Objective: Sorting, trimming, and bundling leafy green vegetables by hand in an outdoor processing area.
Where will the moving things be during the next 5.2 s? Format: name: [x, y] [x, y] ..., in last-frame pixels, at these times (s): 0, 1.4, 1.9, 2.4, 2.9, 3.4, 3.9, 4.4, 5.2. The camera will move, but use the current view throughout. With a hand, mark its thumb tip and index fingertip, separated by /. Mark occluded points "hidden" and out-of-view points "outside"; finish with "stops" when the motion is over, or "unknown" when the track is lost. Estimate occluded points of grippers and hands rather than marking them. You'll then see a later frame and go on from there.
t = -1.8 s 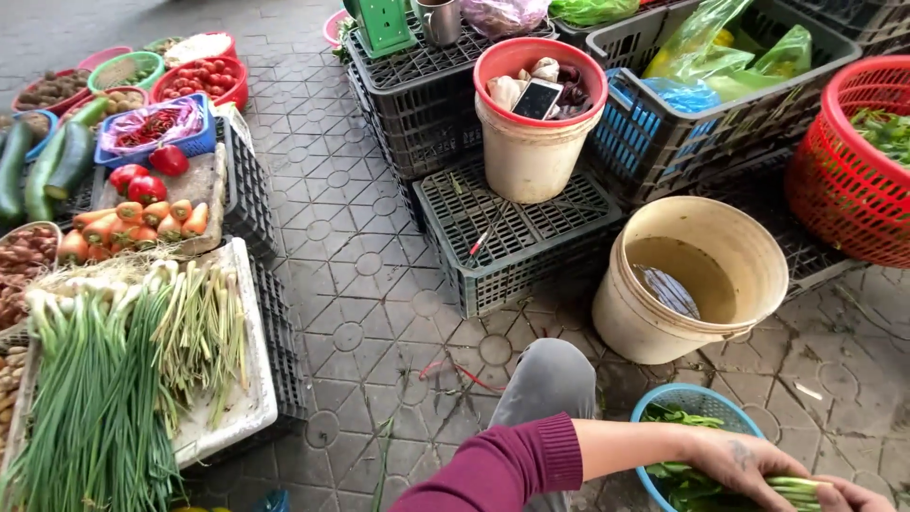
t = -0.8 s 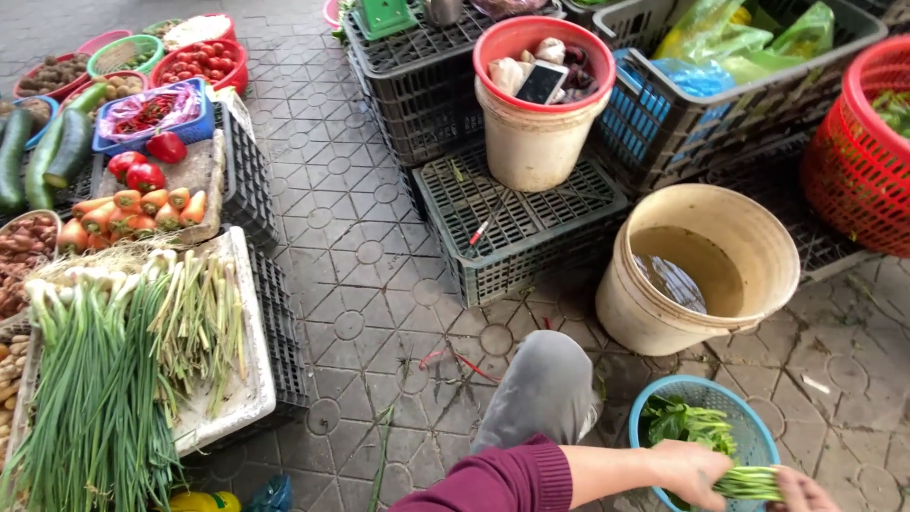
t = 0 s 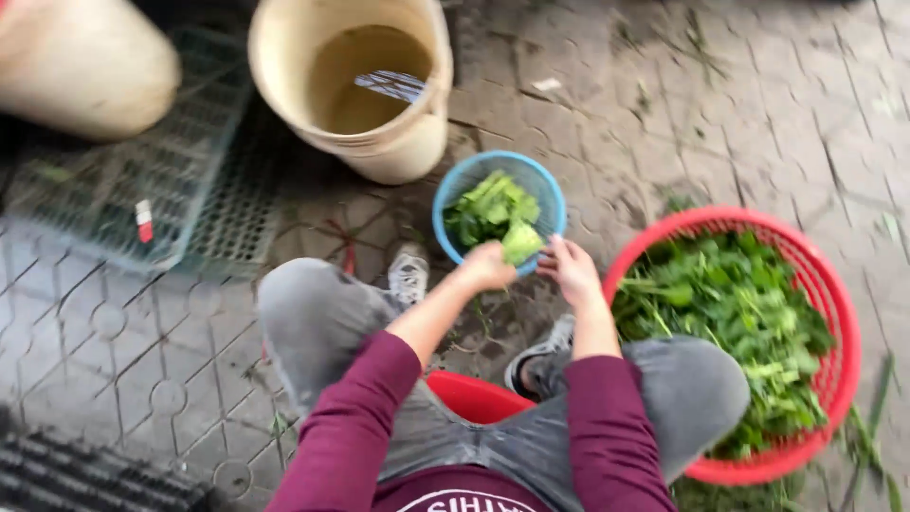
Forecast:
bunch of leafy greens: [518, 243] [494, 214] [491, 213] [491, 215] [494, 214] [503, 214] [496, 216] stops
red plastic tie string: [346, 249] [346, 249] [346, 249] [346, 249] [346, 249] [346, 249] [346, 249] [356, 287] [450, 288]
left hand: [518, 273]/[506, 266] [516, 211]/[507, 219] [515, 215]/[506, 218] [516, 223]/[509, 219] [509, 218]/[500, 219] [514, 214]/[490, 204] [363, 248]/[354, 236] [354, 319]/[348, 319] [358, 284]/[365, 281]
right hand: [551, 237]/[549, 240] [523, 219]/[529, 212] [517, 221]/[522, 219] [519, 224]/[522, 222] [519, 219]/[524, 214] [538, 215]/[543, 208] [561, 276]/[569, 268] [557, 323]/[561, 316] [536, 308]/[526, 305]

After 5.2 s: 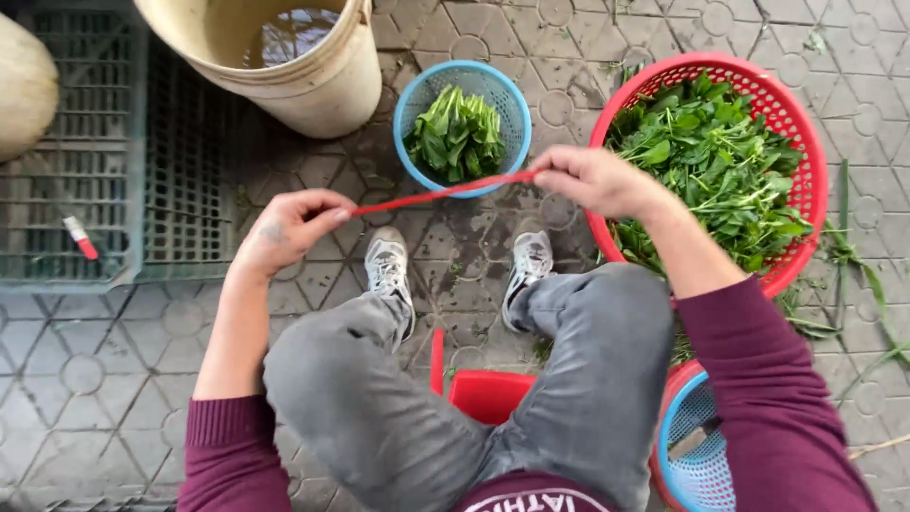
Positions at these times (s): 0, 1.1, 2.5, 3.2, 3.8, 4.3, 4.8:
bunch of leafy greens: [456, 135] [456, 135] [462, 136] [468, 116] [451, 252] stops
red plastic tie string: [444, 192] [456, 249] [481, 198] stops
left hand: [346, 218]/[353, 214] [349, 258]/[345, 260] [465, 102]/[435, 117] [475, 103]/[442, 94] [453, 248]/[423, 244] [457, 244]/[423, 246] [477, 225]/[421, 242]
right hand: [538, 179]/[526, 182] [553, 250]/[552, 249] [479, 120]/[492, 135] [475, 124]/[496, 113] [460, 260]/[478, 240] [461, 251]/[479, 238] [472, 253]/[474, 234]

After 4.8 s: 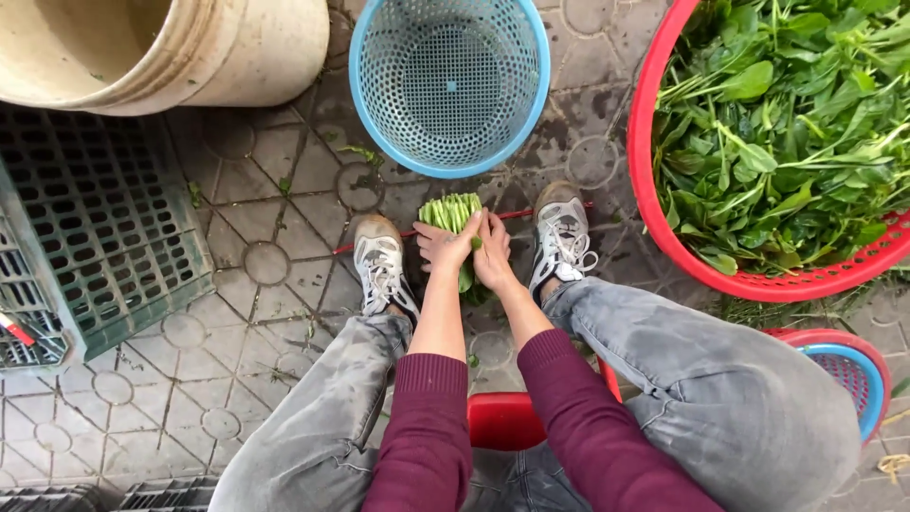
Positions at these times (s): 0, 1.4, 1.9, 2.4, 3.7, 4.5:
blue plastic colander basket: [449, 75] [446, 61] [416, 65] [431, 77] [466, 7] [466, 7]
knife with wooden handle: [775, 392] [775, 392] [775, 392] [775, 392] [803, 398] [463, 183]
left hand: [481, 206]/[417, 224] [491, 224]/[418, 223] [482, 219]/[409, 226] [486, 225]/[415, 225] [471, 219]/[396, 223] [485, 214]/[412, 220]
right hand: [479, 236]/[481, 206] [463, 155]/[473, 158] [879, 123]/[876, 82] [499, 126]/[505, 135] [731, 381]/[742, 394] [486, 183]/[478, 176]

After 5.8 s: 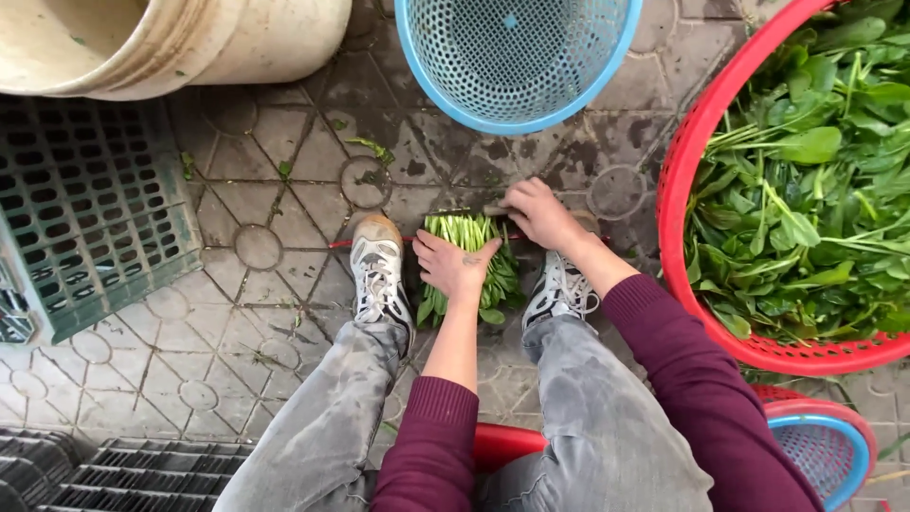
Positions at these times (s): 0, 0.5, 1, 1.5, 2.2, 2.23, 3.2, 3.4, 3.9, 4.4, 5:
knife with wooden handle: [483, 210] [490, 211] [489, 215] [490, 209] [491, 195] stops
right hand: [510, 207]/[506, 200] [511, 209]/[505, 205] [508, 207]/[506, 206] [511, 214]/[507, 207] [533, 222]/[532, 209] [532, 221]/[535, 212] [501, 245]/[508, 240] [496, 244]/[503, 237] [494, 251]/[497, 241] stops

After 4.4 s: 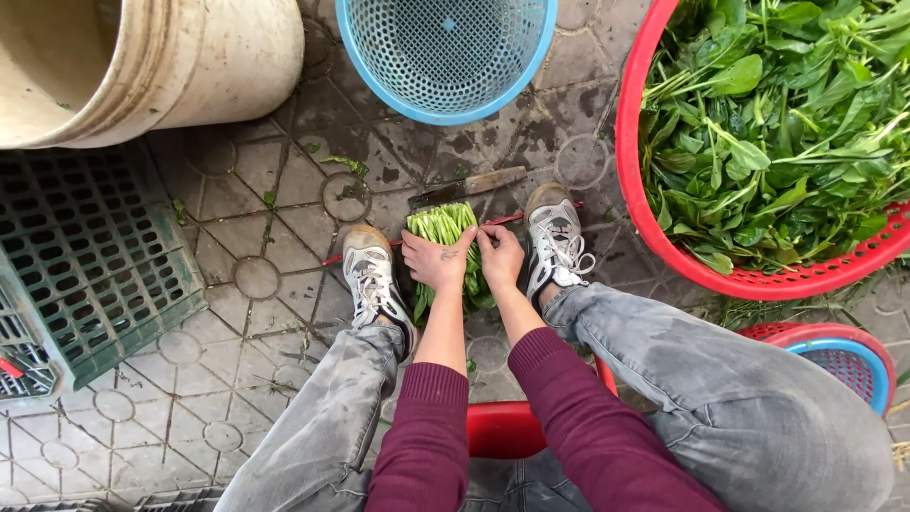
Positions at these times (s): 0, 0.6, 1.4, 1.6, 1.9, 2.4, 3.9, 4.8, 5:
right hand: [478, 232]/[481, 228] [477, 234]/[479, 229] [472, 242]/[472, 226] [473, 239]/[470, 226] [474, 224]/[473, 214] [473, 220]/[472, 212] [454, 222]/[459, 220] [492, 208]/[493, 201] [483, 224]/[484, 216]

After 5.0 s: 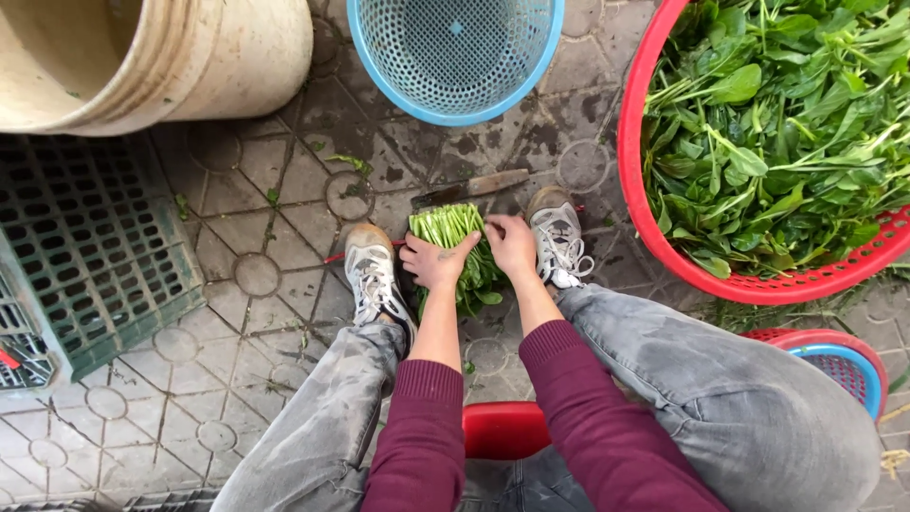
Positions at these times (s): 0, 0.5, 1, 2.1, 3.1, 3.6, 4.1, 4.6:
right hand: [486, 225]/[487, 217] [473, 220]/[477, 225] [467, 228]/[474, 228] [479, 223]/[480, 216] [477, 246]/[474, 232] [471, 247]/[470, 228] [474, 245]/[474, 227] [480, 213]/[468, 196]

